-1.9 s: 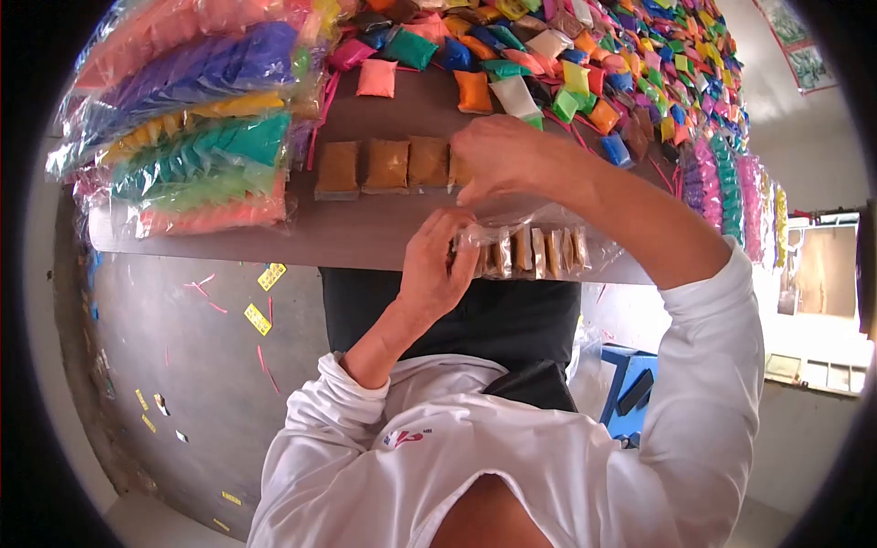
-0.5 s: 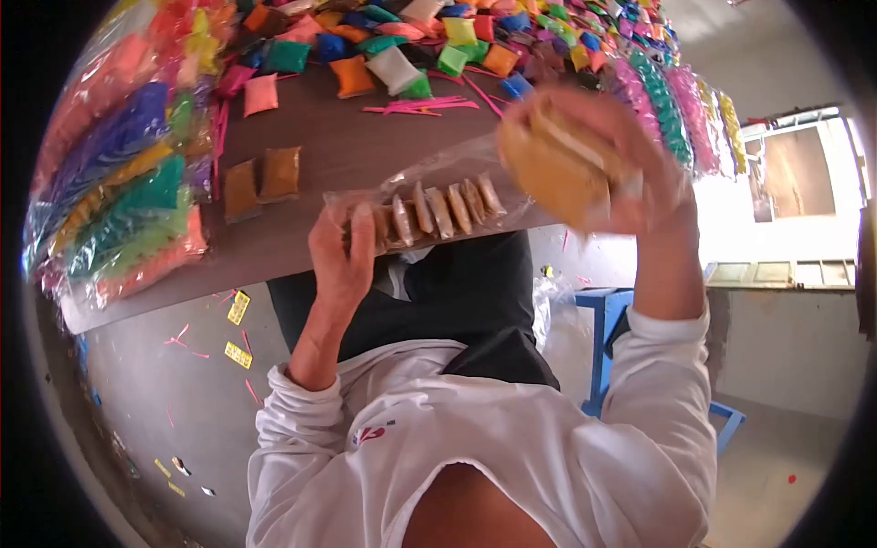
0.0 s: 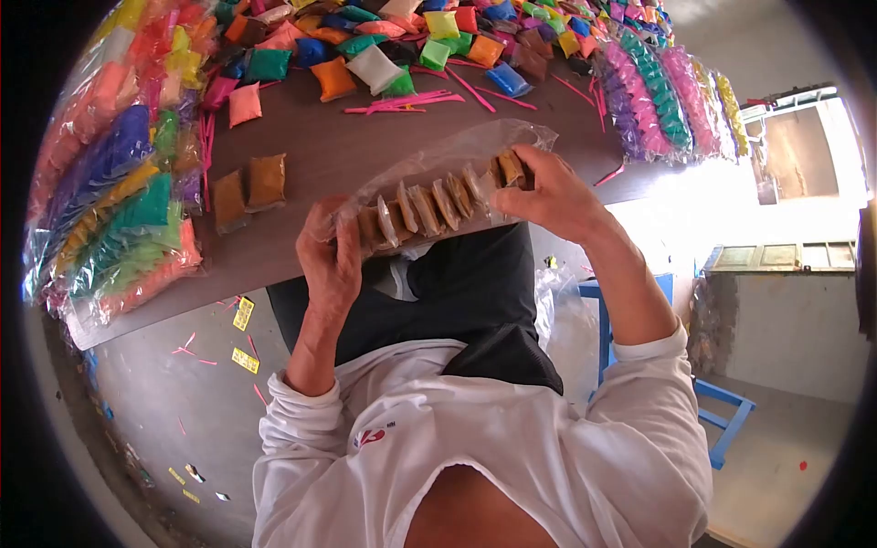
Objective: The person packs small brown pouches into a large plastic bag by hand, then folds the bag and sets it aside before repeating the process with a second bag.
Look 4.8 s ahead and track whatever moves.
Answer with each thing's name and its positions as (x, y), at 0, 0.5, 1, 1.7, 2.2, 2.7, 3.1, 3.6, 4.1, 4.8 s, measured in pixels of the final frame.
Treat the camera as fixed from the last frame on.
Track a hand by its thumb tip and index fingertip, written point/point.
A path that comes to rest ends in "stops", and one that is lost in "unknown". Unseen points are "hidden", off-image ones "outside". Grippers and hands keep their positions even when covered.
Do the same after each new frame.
clear plastic bag of brown pouches: (432, 199) (426, 202) (426, 204) (428, 204) (403, 226) (432, 202) stops
pair of small brown pouches: (508, 169) (497, 180) (496, 190) hidden hidden hidden hidden hidden hidden hidden
small brown pouch: (267, 181) (267, 181) (267, 181) (267, 181) (259, 191) (545, 131) (516, 163) (533, 148) (523, 182) hidden
right hand: (494, 200)/(499, 172) (494, 188)/(512, 186) (497, 179)/(516, 182) (385, 98)/(379, 85) (263, 204)/(261, 190) (557, 121)/(561, 103) (524, 176)/(536, 166) (548, 163)/(553, 157) (533, 183)/(546, 192) (479, 121)/(474, 102)

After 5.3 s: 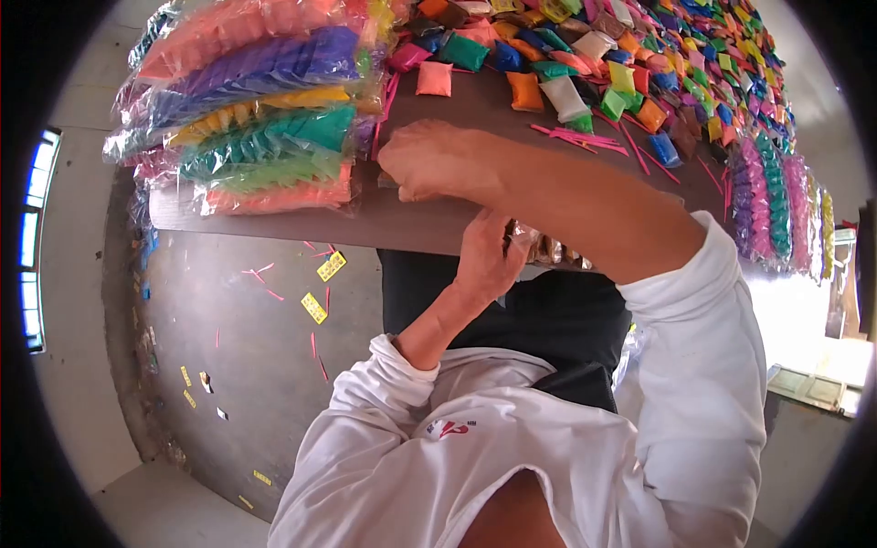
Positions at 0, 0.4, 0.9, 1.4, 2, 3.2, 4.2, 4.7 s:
clear plastic bag of brown pouches: (562, 252) (582, 239) (598, 234) (590, 232) (592, 234) (593, 227) (583, 214) (577, 200)
small brown pouch: (392, 170) (436, 98) (628, 252) (604, 238) (608, 250) hidden hidden hidden
left hand: (524, 226)/(527, 207) (524, 220)/(525, 210) (529, 218)/(529, 213) (525, 217)/(525, 214) (529, 216)/(529, 213) (529, 186)/(524, 202) (516, 160)/(503, 183) (491, 128)/(482, 135)
right hand: (414, 184)/(409, 173) (450, 102)/(428, 83) (643, 262)/(644, 238) (609, 240)/(613, 224) (616, 234)/(614, 225) (653, 268)/(665, 195) (640, 233)/(637, 215) (636, 225)/(634, 218)

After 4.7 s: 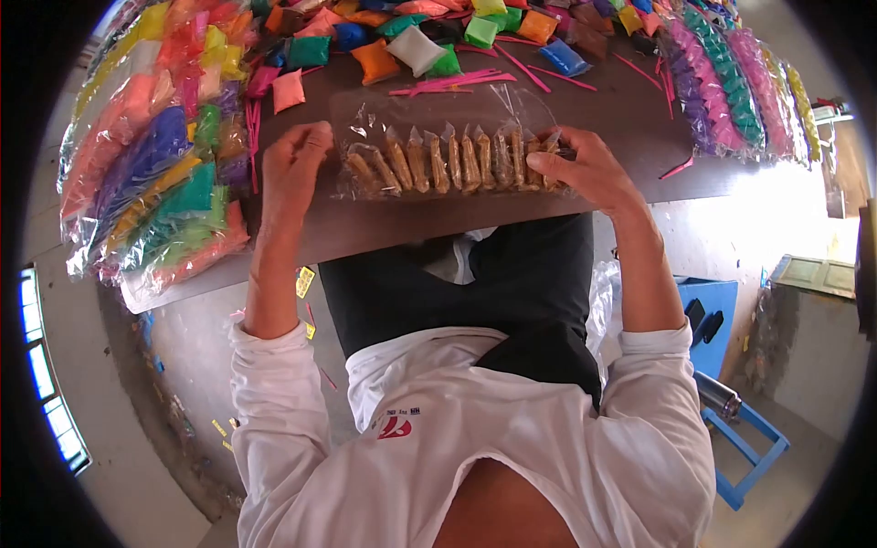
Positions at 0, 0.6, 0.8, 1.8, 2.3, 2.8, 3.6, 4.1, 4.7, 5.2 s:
clear plastic bag of brown pouches: (447, 155) (472, 150) (476, 151) (458, 153) (451, 154) (463, 158) (464, 171) (456, 172) stops
left hand: (324, 124)/(329, 131) (449, 154)/(432, 144) (457, 169)/(438, 157) (435, 161)/(420, 148) (437, 174)/(424, 162) (439, 166)/(425, 161) (445, 163)/(430, 158) (424, 162)/(417, 150) (316, 130)/(331, 156) (356, 136)/(351, 160)
right hand: (530, 158)/(535, 148) (534, 160)/(537, 144) (548, 154)/(551, 135) (459, 187)/(451, 105) (459, 185)/(455, 139) (467, 108)/(467, 80) (466, 141)/(463, 129) (474, 169)/(461, 160) (477, 170)/(464, 165) (475, 171)/(467, 164)

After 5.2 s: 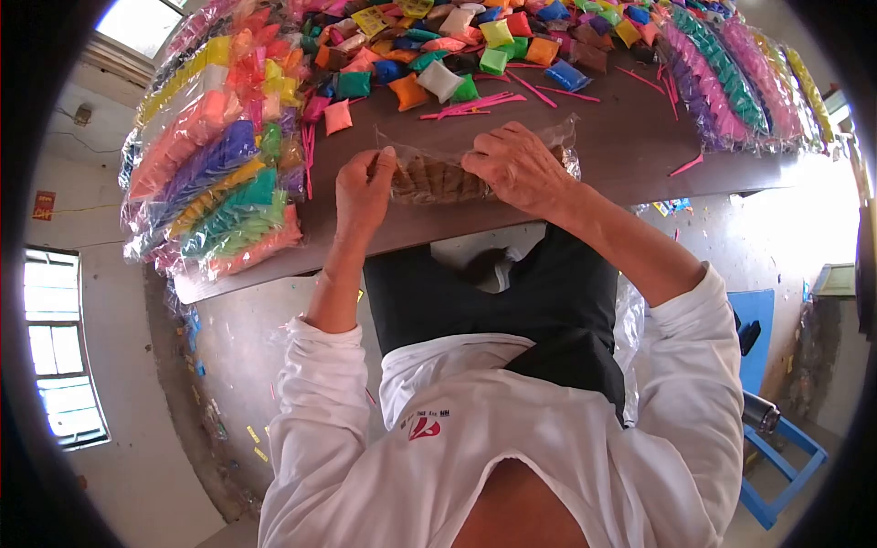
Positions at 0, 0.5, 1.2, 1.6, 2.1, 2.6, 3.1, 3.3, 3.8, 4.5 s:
left hand: (390, 146)/(388, 168) (365, 144)/(380, 172) (376, 137)/(386, 157) (366, 173)/(372, 194) (374, 190)/(374, 200) (374, 192)/(373, 190) (372, 191)/(376, 195) (375, 191)/(374, 192) (379, 193)/(379, 197) (379, 195)/(378, 203)
right hand: (485, 171)/(479, 166) (486, 175)/(478, 171) (483, 179)/(477, 176) (486, 175)/(478, 173) (495, 186)/(486, 179) (567, 118)/(577, 136) (561, 122)/(565, 135) (569, 138)/(574, 138) (577, 152)/(580, 134) (534, 176)/(545, 132)

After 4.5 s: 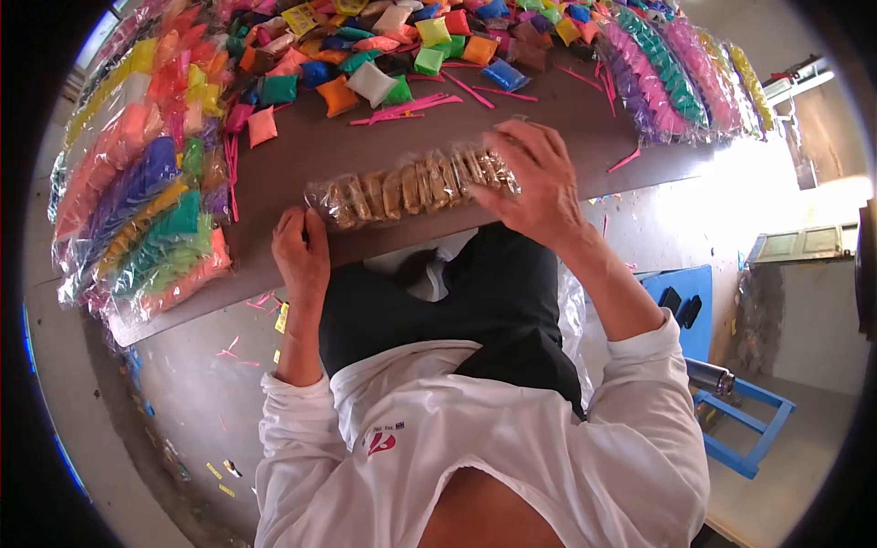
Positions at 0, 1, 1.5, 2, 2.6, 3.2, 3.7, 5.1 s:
right hand: (481, 185)/(493, 139) (512, 123)/(514, 142) (521, 146)/(517, 150) (514, 168)/(521, 167) (539, 166)/(542, 153) (529, 165)/(518, 154) (482, 214)/(491, 158) (479, 169)/(462, 142)

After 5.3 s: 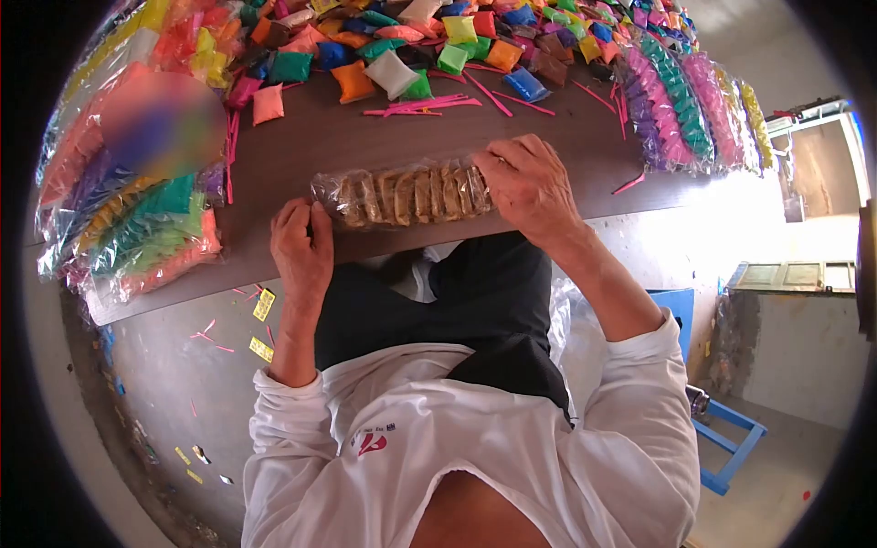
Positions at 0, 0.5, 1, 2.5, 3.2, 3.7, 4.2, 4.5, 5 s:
clear plastic bag of brown pouches: (418, 193) (435, 190) (430, 193) (439, 193) (436, 193) (426, 199) (435, 194) (435, 173) (440, 155)
left hand: (316, 206)/(315, 214) (316, 204)/(313, 211) (317, 207)/(316, 216) (319, 204)/(317, 204) (320, 205)/(318, 208) (316, 205)/(315, 213) (318, 177)/(310, 210) (315, 143)/(315, 175) (298, 157)/(293, 183)
right hand: (495, 182)/(480, 157) (554, 142)/(544, 167) (533, 159)/(526, 164) (546, 191)/(534, 174) (535, 211)/(531, 182) (537, 207)/(534, 192) (544, 189)/(538, 202) (539, 163)/(533, 179) (534, 130)/(552, 88)

